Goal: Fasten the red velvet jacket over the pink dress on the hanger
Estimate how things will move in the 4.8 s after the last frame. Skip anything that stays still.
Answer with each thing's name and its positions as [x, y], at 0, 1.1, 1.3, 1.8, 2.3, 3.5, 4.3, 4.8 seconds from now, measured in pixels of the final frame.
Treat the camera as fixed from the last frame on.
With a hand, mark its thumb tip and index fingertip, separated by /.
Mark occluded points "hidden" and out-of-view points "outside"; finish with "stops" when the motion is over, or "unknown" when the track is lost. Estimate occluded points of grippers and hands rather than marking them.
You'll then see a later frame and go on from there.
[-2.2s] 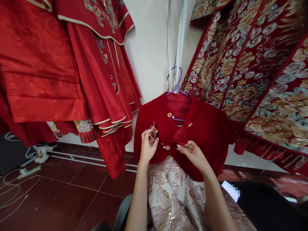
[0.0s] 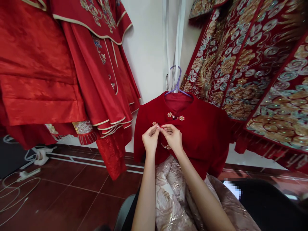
left hand: [159, 128]/[158, 124] [158, 127]/[159, 124] [157, 127]/[159, 125] [165, 121]/[169, 117] [173, 116]/[175, 116] [174, 118]/[178, 117] stops
right hand: [161, 128]/[162, 127] [162, 126]/[162, 125] [162, 125]/[161, 124] [178, 122]/[176, 119] [181, 120]/[183, 117] [179, 116]/[179, 114] stops

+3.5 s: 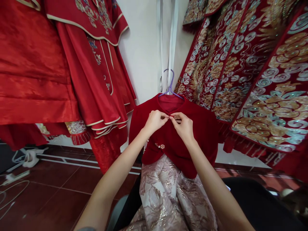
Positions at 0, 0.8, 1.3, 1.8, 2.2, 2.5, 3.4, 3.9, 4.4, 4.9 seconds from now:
left hand: [167, 119]/[171, 118] [167, 121]/[169, 116] [169, 119]/[170, 116] [166, 117]/[171, 116] [167, 117]/[170, 116] [167, 117]/[170, 117] [160, 140]/[163, 139] [155, 149]/[157, 146] [160, 149]/[160, 147] [161, 149]/[159, 147]
right hand: [172, 117]/[171, 116] [172, 116]/[172, 115] [172, 117]/[172, 115] [173, 117]/[171, 115] [172, 117]/[172, 114] [172, 117]/[171, 114] [164, 143]/[164, 142] [161, 148]/[161, 145] stops

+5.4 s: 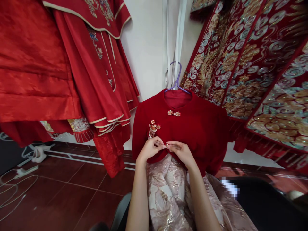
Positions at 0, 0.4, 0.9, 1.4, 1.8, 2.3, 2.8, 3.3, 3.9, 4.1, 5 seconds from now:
red velvet jacket: [180, 130] [181, 130] [181, 129] [182, 129] [186, 130] [191, 130] [190, 130] [190, 129] [187, 132] [187, 137] [221, 137]
left hand: [167, 147]/[164, 145] [154, 130]/[155, 127] [156, 126]/[157, 124] [154, 122]/[161, 122] [174, 117]/[176, 112] [178, 117]/[178, 117] [178, 115]/[177, 115] [176, 116]/[176, 115] [168, 110]/[170, 101] [155, 109]/[159, 96] [138, 111]/[139, 110]
right hand: [168, 146]/[167, 144] [174, 151]/[170, 147] [171, 153]/[168, 149] [171, 153]/[168, 150] [175, 155]/[171, 152] [185, 143]/[180, 141] [193, 117]/[193, 115] [191, 103]/[200, 94] [181, 109]/[197, 92] [192, 114]/[200, 95] unknown

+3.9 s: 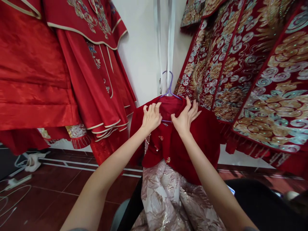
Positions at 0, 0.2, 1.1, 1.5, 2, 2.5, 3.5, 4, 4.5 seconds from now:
red velvet jacket: [175, 136] [175, 141] [211, 140] [141, 151] stops
pink brocade dress: [172, 197] [172, 197] [172, 197] [172, 197] [177, 177] [175, 177] [177, 184] [177, 185] [175, 181]
purple hanger: [169, 94] [169, 94] [169, 94] [169, 94] [169, 94] [169, 94] [168, 104] stops
left hand: [162, 115]/[164, 106] [150, 114]/[154, 102] [135, 116]/[136, 115] unknown
right hand: [175, 113]/[188, 98] [185, 119]/[191, 100] unknown

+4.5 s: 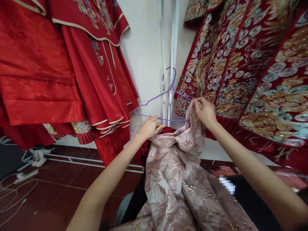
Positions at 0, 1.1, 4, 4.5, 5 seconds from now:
red velvet jacket: [144, 148] [144, 148] [142, 140] [143, 140] [174, 117]
left hand: [164, 127]/[163, 128] [134, 116]/[136, 118] [147, 123]/[147, 122] [147, 126]/[147, 125] [142, 114]/[140, 112]

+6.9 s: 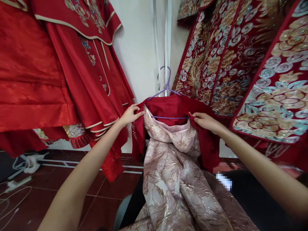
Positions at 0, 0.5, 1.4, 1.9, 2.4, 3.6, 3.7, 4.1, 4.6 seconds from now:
red velvet jacket: [180, 110] [183, 125] [178, 133] [175, 132] [175, 132] [174, 132] [174, 133] [173, 132] [176, 131]
left hand: [144, 112]/[140, 114] [145, 116]/[141, 116] [163, 122]/[162, 116] [163, 118]/[161, 117] [164, 122]/[166, 119] [167, 121]/[167, 122] [168, 121]/[168, 120] [161, 124]/[166, 121] [156, 130]/[165, 127]
right hand: [194, 121]/[192, 122] [169, 124]/[168, 121] [174, 124]/[174, 112] [169, 119]/[169, 117] [170, 118]/[168, 117] [168, 119]/[171, 110] [168, 118]/[171, 110] [178, 133]/[182, 126] [153, 135]/[154, 126]

